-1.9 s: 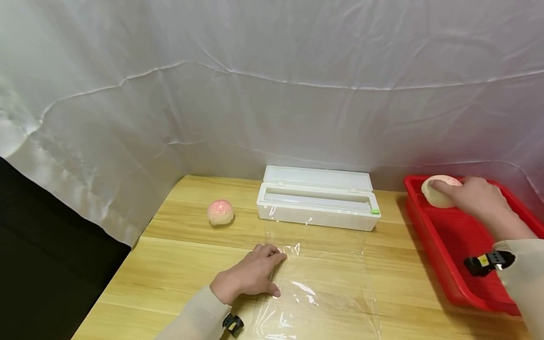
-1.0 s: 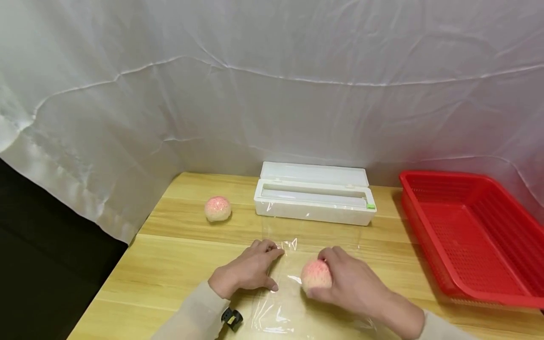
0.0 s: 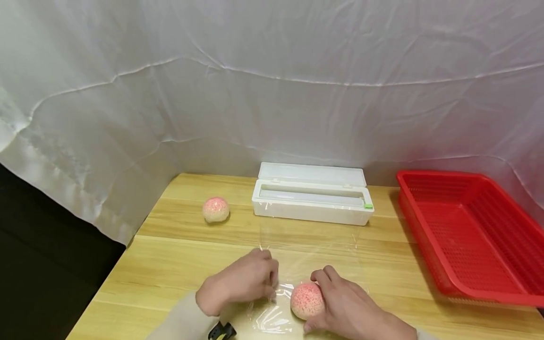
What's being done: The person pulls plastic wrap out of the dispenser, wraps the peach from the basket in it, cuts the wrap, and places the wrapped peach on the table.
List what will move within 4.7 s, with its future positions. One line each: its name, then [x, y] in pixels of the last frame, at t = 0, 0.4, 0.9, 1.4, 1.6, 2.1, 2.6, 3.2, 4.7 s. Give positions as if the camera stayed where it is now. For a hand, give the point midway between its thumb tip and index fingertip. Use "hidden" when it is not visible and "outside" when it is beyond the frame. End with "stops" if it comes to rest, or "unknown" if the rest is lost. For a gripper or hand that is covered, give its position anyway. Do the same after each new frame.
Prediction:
clear plastic wrap sheet: [306, 269] [307, 269] [308, 264] [308, 260] [309, 258] [309, 247] [309, 241] [311, 244] [300, 246]
pink and cream peach: [307, 299] [308, 301] [308, 301] [306, 296] [306, 292] [309, 286] [307, 280] [308, 278] [306, 267]
left hand: [278, 292] [281, 332] [283, 315] [282, 313] [281, 305] [310, 286] [307, 274] [306, 271] [260, 238]
right hand: [306, 304] [311, 304] [311, 307] [310, 297] [309, 290] [308, 283] [308, 272] [321, 256] [312, 267]

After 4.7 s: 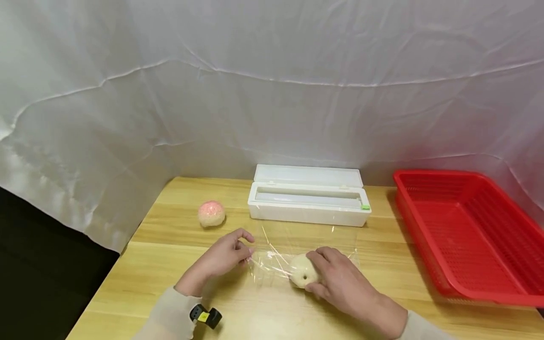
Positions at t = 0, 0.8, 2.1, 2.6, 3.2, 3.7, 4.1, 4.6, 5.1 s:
clear plastic wrap sheet: [298, 249] [305, 237] [308, 229] [307, 225] [290, 240] [288, 240] [319, 249] [308, 229] [310, 224]
pink and cream peach: [303, 271] [307, 266] [304, 251] [306, 247] [305, 244] [304, 243] [306, 244] [306, 237] [308, 231]
left hand: [256, 242] [305, 267] [302, 250] [304, 244] [277, 234] [279, 224] [313, 241] [308, 235] [310, 234]
right hand: [309, 271] [307, 265] [307, 251] [307, 248] [314, 247] [314, 245] [312, 244] [312, 239] [313, 232]

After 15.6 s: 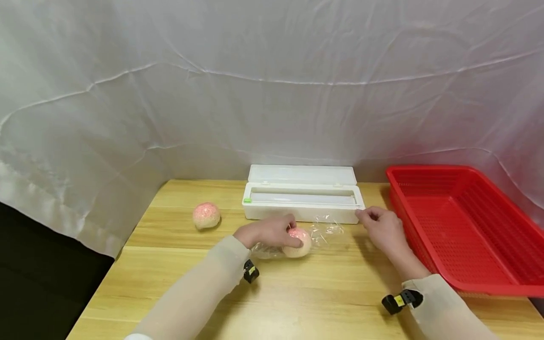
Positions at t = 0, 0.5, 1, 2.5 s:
right hand: [359, 214] [343, 226] [340, 220] unknown

